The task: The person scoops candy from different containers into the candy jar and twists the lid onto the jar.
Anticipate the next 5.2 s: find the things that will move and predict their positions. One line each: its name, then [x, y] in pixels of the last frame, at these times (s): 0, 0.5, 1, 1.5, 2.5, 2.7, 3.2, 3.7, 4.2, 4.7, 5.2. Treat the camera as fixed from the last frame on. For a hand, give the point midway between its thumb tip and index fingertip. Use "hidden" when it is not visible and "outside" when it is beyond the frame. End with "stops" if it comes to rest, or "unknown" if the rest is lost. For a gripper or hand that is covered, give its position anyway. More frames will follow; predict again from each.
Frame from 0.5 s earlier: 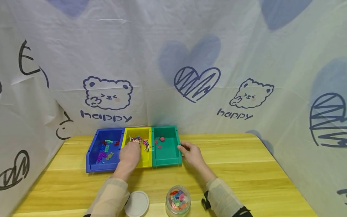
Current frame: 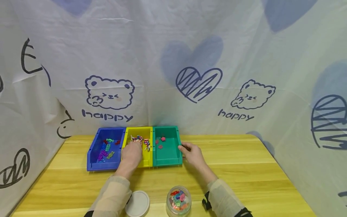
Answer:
pink plastic scoop: [137, 143] [138, 143] [140, 144] [142, 142] [141, 137] [141, 137] [146, 139] [154, 153] [162, 172] [167, 188] [169, 198]
bunch of swirl lollipop candies: [138, 140] [139, 140] [142, 141] [143, 139] [142, 133] [143, 133] [148, 136] [156, 149] [165, 168] [171, 185] [173, 196]
left hand: [139, 149] [139, 151] [138, 152] [138, 147] [135, 143] [136, 142] [139, 143] [144, 157] [151, 174] [155, 189] [161, 199]
right hand: [178, 143] [178, 143] [178, 143] [178, 143] [181, 142] [183, 146] [183, 167] [180, 188] [179, 194] stops

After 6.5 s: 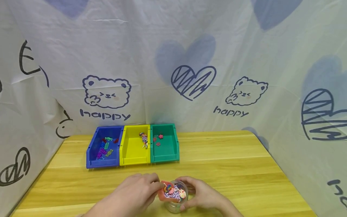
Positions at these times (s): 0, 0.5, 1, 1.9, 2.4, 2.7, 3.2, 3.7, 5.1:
pink plastic scoop: [168, 192] [169, 191] [164, 188] [152, 156] [134, 142] [134, 142] [137, 145] [137, 150] [135, 152]
left hand: [162, 187] [162, 185] [156, 180] [143, 156] [130, 144] [131, 145] [135, 146] [136, 150] [144, 155]

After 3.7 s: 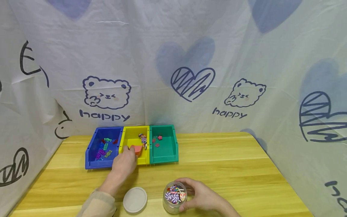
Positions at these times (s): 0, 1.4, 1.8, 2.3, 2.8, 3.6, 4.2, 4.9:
white round jar lid: [135, 200] [135, 200] [135, 200] [135, 200] [137, 201] [144, 187] [166, 186] [176, 190]
left hand: [135, 151] [143, 156] [147, 179] [148, 197] [147, 201] [152, 183] [171, 183] [182, 189]

